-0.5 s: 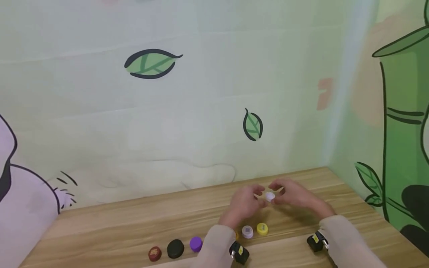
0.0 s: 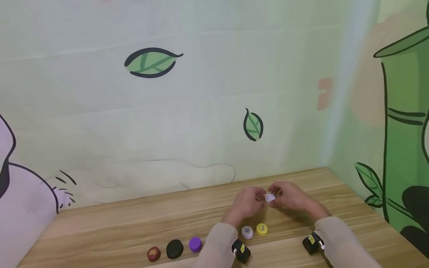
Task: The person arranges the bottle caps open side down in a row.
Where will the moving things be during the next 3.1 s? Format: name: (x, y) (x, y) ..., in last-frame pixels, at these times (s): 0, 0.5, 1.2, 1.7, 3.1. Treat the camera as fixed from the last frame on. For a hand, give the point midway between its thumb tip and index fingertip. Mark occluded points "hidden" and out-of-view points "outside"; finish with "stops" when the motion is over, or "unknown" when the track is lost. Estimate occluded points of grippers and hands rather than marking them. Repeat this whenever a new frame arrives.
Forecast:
white bottle cap: (270, 197) (269, 197) (270, 198) (270, 205) (275, 225)
left hand: (259, 194) (258, 194) (262, 193) (262, 203) (264, 221)
right hand: (262, 194) (261, 193) (263, 191) (264, 202) (269, 218)

